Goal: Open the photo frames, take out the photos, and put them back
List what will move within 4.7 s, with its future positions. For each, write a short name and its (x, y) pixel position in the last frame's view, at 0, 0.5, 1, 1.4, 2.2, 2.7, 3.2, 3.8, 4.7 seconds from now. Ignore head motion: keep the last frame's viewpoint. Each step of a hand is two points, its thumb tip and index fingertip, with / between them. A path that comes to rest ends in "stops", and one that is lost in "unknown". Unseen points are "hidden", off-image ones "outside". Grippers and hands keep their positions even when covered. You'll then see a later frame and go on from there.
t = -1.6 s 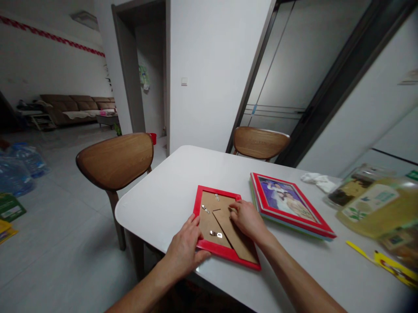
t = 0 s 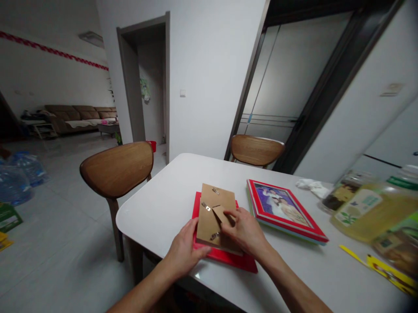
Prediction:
brown backing board with stand: (220, 218) (179, 218) (175, 220) (170, 220) stops
photo of a couple with white back: hidden (219, 225) (223, 227) (216, 213) (194, 223) (194, 223) (204, 206) (233, 231) (227, 228)
left hand: (207, 246)/(203, 217) (170, 214)/(169, 208) (168, 218)/(165, 203) (232, 238)/(235, 213) (174, 230)/(175, 221) (190, 248)/(199, 230) (193, 230)/(202, 211) (208, 236)/(204, 216) (214, 257)/(216, 237)
right hand: (224, 223)/(222, 214) (238, 230)/(239, 220) (245, 232)/(248, 215) (238, 220)/(248, 202) (249, 238)/(251, 229) (222, 229)/(223, 217) (212, 209)/(210, 198) (249, 229)/(241, 216) (240, 224)/(232, 216)

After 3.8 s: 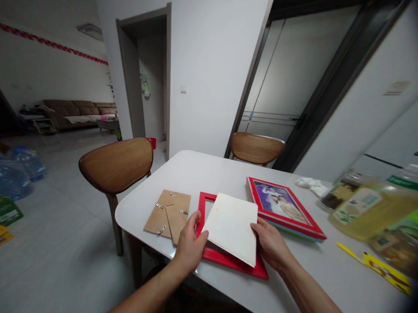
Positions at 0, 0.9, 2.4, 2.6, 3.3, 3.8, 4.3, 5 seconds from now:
brown backing board with stand: (170, 216) (170, 216) (170, 214) (167, 216) (225, 227) (223, 227) (219, 226) (219, 226)
left hand: (206, 232)/(203, 212) (212, 253)/(215, 233) (161, 238)/(161, 219) (162, 235)/(160, 217) (217, 251)/(215, 230) (213, 248)/(213, 243) (214, 265)/(211, 247) (211, 260)/(209, 243)
right hand: (247, 225)/(240, 213) (239, 220)/(230, 213) (171, 236)/(173, 220) (177, 228)/(175, 209) (243, 242)/(240, 233) (239, 249)/(236, 239) (234, 249)/(228, 239) (223, 251)/(216, 242)

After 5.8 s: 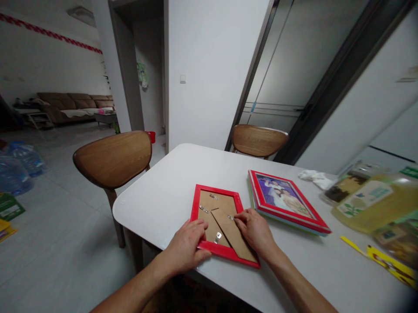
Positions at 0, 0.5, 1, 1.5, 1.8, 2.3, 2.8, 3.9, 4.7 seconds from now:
red photo frame: (221, 222) (221, 222) (221, 222) (221, 222) (221, 222) (221, 222) (221, 222) (227, 201) (297, 191)
brown backing board with stand: (220, 220) (220, 220) (220, 220) (220, 220) (220, 220) (220, 220) (220, 220) (225, 196) hidden
left hand: (210, 255)/(210, 235) (208, 254)/(207, 236) (207, 255)/(208, 234) (206, 256)/(207, 238) (206, 257)/(208, 239) (208, 256)/(210, 234) (207, 258)/(207, 236) (218, 233)/(214, 230) (274, 200)/(272, 192)
right hand: (237, 217)/(233, 219) (237, 219)/(232, 220) (242, 219)/(234, 216) (238, 219)/(235, 222) (239, 221)/(235, 222) (202, 209)/(201, 214) (212, 195)/(212, 198) (217, 213)/(211, 213) (316, 194)/(309, 189)

